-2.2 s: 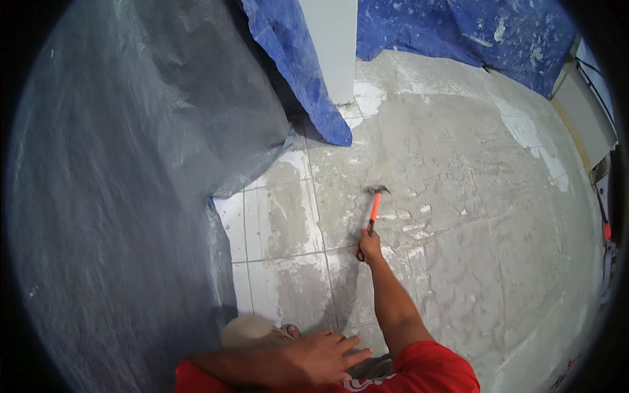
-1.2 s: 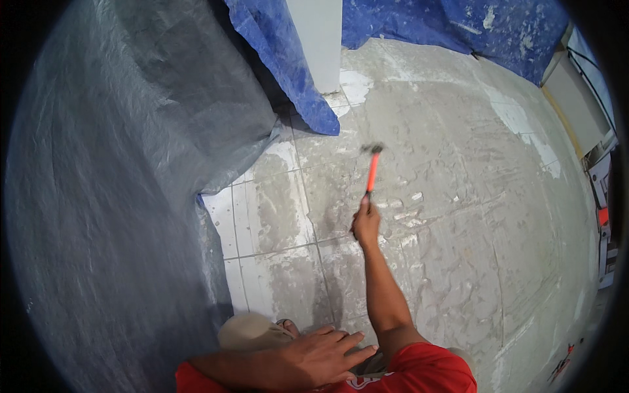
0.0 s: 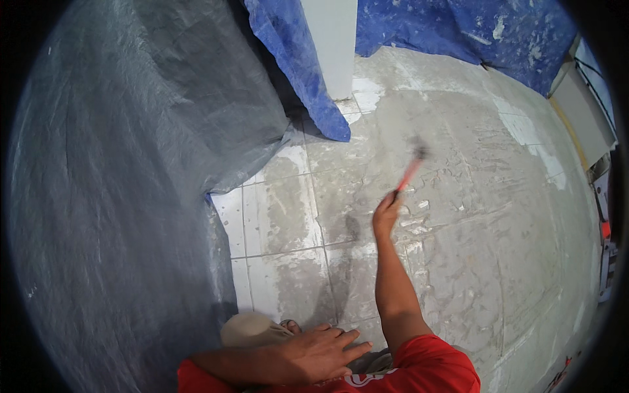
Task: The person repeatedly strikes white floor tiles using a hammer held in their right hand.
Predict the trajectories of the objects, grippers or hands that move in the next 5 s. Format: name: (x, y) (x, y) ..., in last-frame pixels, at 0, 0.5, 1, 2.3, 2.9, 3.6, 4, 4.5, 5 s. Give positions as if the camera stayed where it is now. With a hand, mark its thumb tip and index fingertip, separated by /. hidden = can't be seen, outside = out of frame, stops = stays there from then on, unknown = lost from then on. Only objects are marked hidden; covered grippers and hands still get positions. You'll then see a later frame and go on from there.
claw hammer with orange and black handle: (407, 177) (402, 149) (351, 203) (360, 205) (367, 200) (372, 202) (408, 162) (390, 170) (369, 198)
right hand: (395, 197)/(398, 198) (384, 183)/(388, 180) (350, 225)/(352, 229) (356, 221)/(357, 227) (362, 218)/(364, 224) (368, 220)/(371, 223) (388, 187)/(393, 183) (378, 198)/(378, 202) (368, 218)/(367, 224)

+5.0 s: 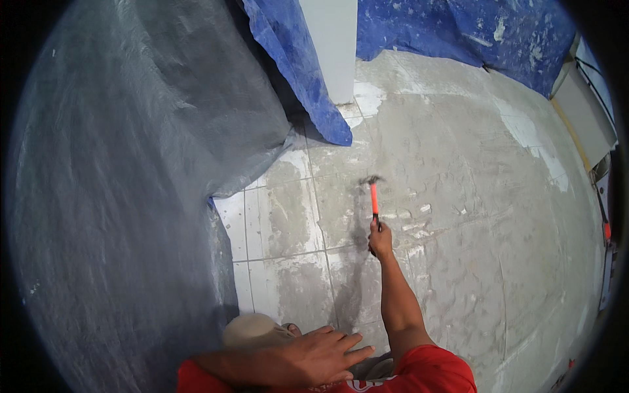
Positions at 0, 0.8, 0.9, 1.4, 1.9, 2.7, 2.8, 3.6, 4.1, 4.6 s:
claw hammer with orange and black handle: (374, 201) (392, 188) (415, 165) (376, 216) (482, 192) (424, 196) (403, 199) (380, 211) (482, 165) (369, 191)
right hand: (373, 222)/(372, 228) (381, 210)/(379, 216) (399, 196)/(397, 199) (371, 236)/(373, 242) (428, 188)/(434, 184) (411, 208)/(411, 206) (398, 223)/(400, 222) (372, 227)/(372, 233) (434, 181)/(439, 175) (362, 214)/(356, 222)

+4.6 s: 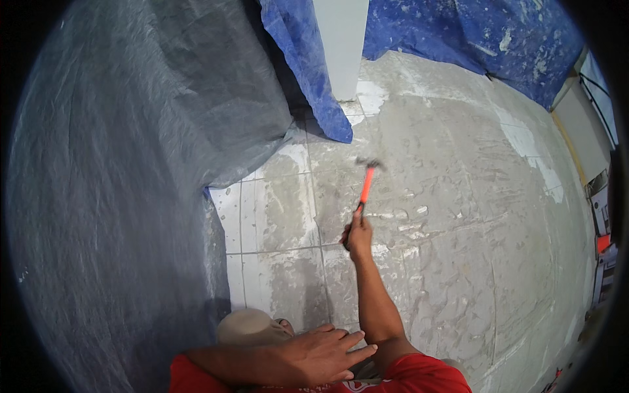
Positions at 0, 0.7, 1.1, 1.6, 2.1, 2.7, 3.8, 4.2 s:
claw hammer with orange and black handle: (366, 189) (358, 202) (415, 163) (400, 176) (349, 215) (385, 176) (339, 209) (380, 192)
right hand: (358, 211)/(352, 219) (356, 224)/(354, 233) (390, 192)/(394, 189) (384, 203)/(380, 210) (350, 232)/(349, 240) (368, 202)/(372, 201) (338, 233)/(340, 238) (359, 219)/(365, 217)

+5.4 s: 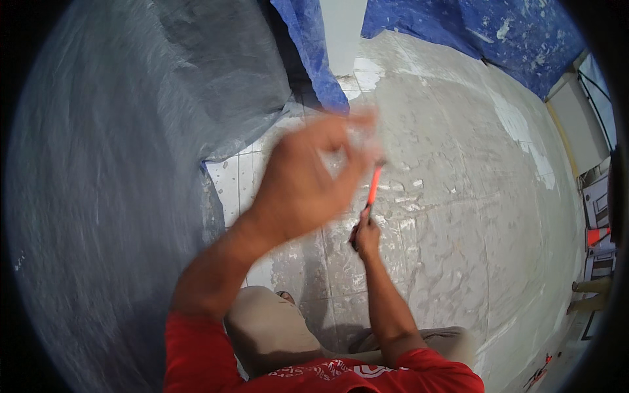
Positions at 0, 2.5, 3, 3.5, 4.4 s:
claw hammer with orange and black handle: (374, 189) (530, 122) (364, 210) (535, 181) (426, 201)
left hand: (377, 161)/(379, 138) (32, 166)/(47, 146) (27, 208)/(34, 176) (32, 185)/(41, 181) (45, 163)/(52, 132)
right hand: (373, 212)/(366, 223) (495, 136)/(486, 134) (355, 233)/(352, 246) (491, 155)/(475, 162) (400, 214)/(402, 210)

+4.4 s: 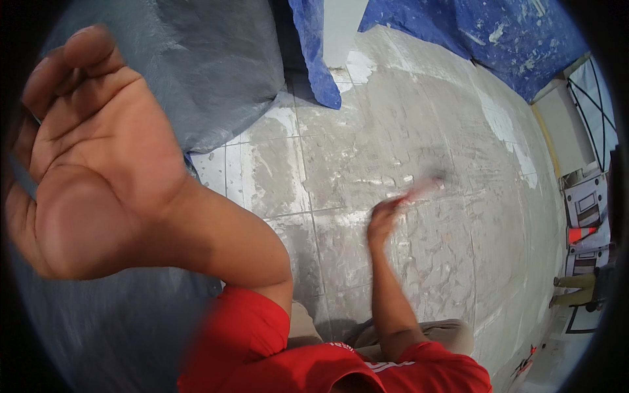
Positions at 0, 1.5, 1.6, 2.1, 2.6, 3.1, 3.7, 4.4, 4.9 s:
claw hammer with orange and black handle: (411, 194) (483, 208) (405, 205) (545, 141) (353, 189) (401, 196) (528, 162) (490, 135) (346, 212)
right hand: (386, 207)/(387, 203) (444, 189)/(434, 189) (385, 222)/(386, 220) (503, 137)/(496, 127) (348, 213)/(344, 223) (380, 210)/(392, 204) (494, 152)/(488, 141) (450, 150)/(444, 147) (340, 228)/(333, 240)

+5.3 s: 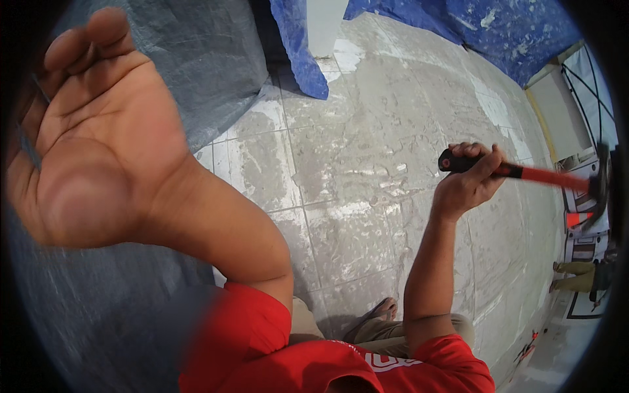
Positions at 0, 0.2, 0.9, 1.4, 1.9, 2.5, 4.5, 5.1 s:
claw hammer with orange and black handle: (536, 175) (408, 192) (447, 176) (357, 146) (330, 217) (397, 186) (427, 143) (348, 213)
right hand: (500, 156)/(492, 145) (383, 202)/(380, 204) (400, 179)/(400, 177) (353, 184)/(355, 180) (329, 238)/(332, 246) (363, 195)/(366, 191) (408, 175)/(397, 185) (345, 224)/(343, 232)

